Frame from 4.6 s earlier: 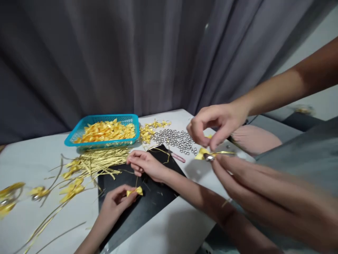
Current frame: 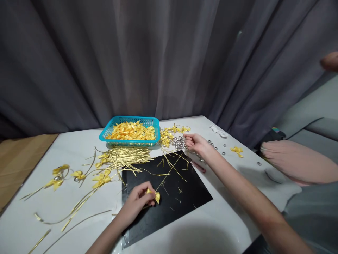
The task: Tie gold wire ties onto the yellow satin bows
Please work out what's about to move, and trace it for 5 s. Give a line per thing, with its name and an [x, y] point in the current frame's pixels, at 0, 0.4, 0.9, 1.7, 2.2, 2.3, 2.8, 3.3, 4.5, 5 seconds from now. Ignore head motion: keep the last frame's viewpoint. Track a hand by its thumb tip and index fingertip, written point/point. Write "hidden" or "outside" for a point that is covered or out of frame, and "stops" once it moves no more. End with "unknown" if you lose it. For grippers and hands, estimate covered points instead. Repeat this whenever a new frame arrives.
yellow satin bow with bell and gold thread: [154, 195] [152, 188] [151, 187] [152, 182] [150, 181] [150, 181] [149, 181] [151, 184] [154, 191] [152, 191]
left hand: [157, 194]/[153, 199] [153, 186]/[154, 186] [155, 192]/[150, 184] [151, 184]/[151, 186] [152, 184]/[150, 185] [152, 185]/[150, 185] [150, 180]/[149, 186] [150, 183]/[148, 188] [155, 191]/[152, 197] [154, 189]/[151, 196]

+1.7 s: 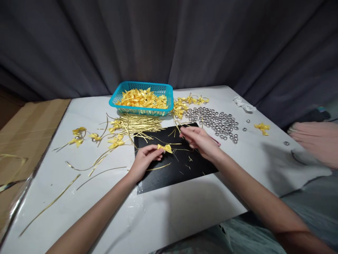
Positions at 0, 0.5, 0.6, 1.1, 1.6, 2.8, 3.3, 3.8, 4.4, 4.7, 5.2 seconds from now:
yellow satin bow with bell and gold thread: [165, 148] [163, 147] [163, 147] [162, 147] [163, 150] [167, 156] [165, 156] [162, 149] [163, 150] [163, 148] [162, 147]
left hand: [164, 150]/[163, 152] [164, 150]/[162, 151] [164, 150]/[162, 151] [163, 146]/[161, 151] [163, 149]/[160, 153] [168, 156]/[165, 161] [166, 155]/[163, 159] [163, 148]/[160, 153] [164, 148]/[161, 154] [164, 148]/[160, 146] [163, 149]/[162, 149]
right hand: [179, 130]/[181, 138] [165, 149]/[166, 152] [166, 149]/[166, 153] [166, 150]/[166, 155] [183, 132]/[182, 136] [213, 102]/[205, 105] [208, 104]/[202, 109] [166, 149]/[167, 152] [161, 155]/[166, 152] stops

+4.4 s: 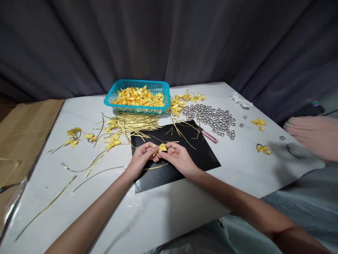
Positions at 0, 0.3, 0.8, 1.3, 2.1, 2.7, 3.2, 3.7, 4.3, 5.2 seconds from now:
yellow satin bow with bell and gold thread: [160, 148] [160, 146] [158, 146] [159, 147] [167, 149] [168, 149] [168, 149] [168, 150] [163, 149] [149, 171]
left hand: [161, 147]/[158, 153] [160, 146]/[156, 145] [160, 148]/[159, 147] [161, 149]/[159, 149] [166, 152]/[163, 155] [167, 154]/[163, 156] [167, 154]/[163, 156] [167, 154]/[163, 157] [163, 150]/[158, 156] [147, 172]/[144, 171]
right hand: [158, 153]/[163, 150] [161, 151]/[163, 148] [161, 152]/[160, 149] [162, 148]/[160, 151] [170, 144]/[169, 149] [169, 144]/[168, 149] [168, 144]/[171, 149] [185, 130]/[183, 135] [210, 121]/[201, 126] unknown

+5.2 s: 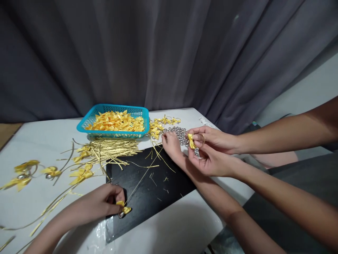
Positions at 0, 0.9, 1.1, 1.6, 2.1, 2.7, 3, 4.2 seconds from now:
gold wire tie: hidden hidden hidden hidden [136, 167] [134, 164] [132, 169] [128, 192]
left hand: [123, 207]/[119, 207] [122, 210]/[124, 204] [121, 210]/[125, 201] [133, 193]/[132, 188] [131, 151]/[139, 151] [119, 152]/[123, 145] [123, 160]/[124, 160] [122, 186]/[93, 205]

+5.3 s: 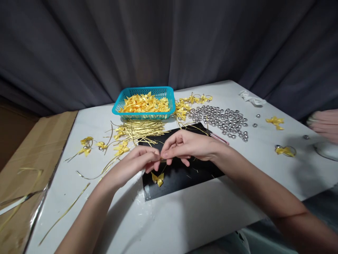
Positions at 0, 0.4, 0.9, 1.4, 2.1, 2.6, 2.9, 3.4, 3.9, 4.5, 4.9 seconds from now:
yellow satin bow with bell and gold thread: [158, 179] [158, 179] [158, 179] [156, 173] [150, 170] [158, 176] [164, 180] [167, 182] [156, 171] [153, 169] [149, 168]
gold wire tie: [161, 159] [161, 157] [174, 163] [172, 165] [170, 167] [187, 144] [190, 135] [202, 116] [212, 99] [175, 167] [186, 155]
left hand: [157, 158]/[155, 171] [160, 156]/[158, 168] [159, 180]/[152, 176] [156, 169]/[153, 172] [150, 163]/[148, 166] [159, 168]/[160, 171] [167, 179]/[168, 179] [167, 183]/[165, 170] [157, 172]/[153, 159] [155, 167]/[152, 165] [151, 166]/[153, 161]
right hand: [161, 159]/[161, 160] [158, 159]/[161, 157] [176, 161]/[179, 165] [166, 175]/[167, 181] [169, 169]/[173, 169] [188, 143]/[188, 144] [192, 135]/[192, 130] [184, 114]/[186, 115] [185, 120]/[184, 123] [172, 166]/[178, 171] [184, 156]/[189, 160]

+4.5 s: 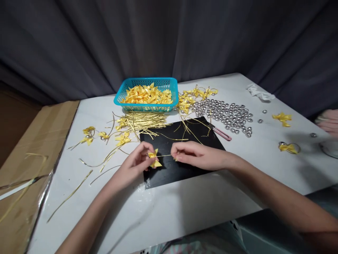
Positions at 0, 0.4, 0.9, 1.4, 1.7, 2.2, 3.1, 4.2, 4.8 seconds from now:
yellow satin bow with bell and gold thread: [154, 159] [150, 158] [145, 150] [151, 154] [147, 155] [147, 154] [150, 159] [153, 159] [154, 158]
gold wire tie: [176, 157] [188, 147] [195, 154] hidden hidden hidden hidden hidden hidden
left hand: [156, 157]/[153, 155] [152, 156]/[154, 151] [148, 151]/[144, 151] [151, 154]/[151, 152] [149, 154]/[148, 151] [147, 152]/[145, 150] [149, 157]/[150, 155] [156, 161]/[149, 160] [153, 157]/[144, 162]
right hand: [173, 157]/[179, 161] [186, 148]/[190, 152] [197, 150]/[202, 155] [161, 157]/[163, 161] [151, 153]/[154, 156] [151, 162]/[152, 164] [151, 153]/[152, 157] unknown

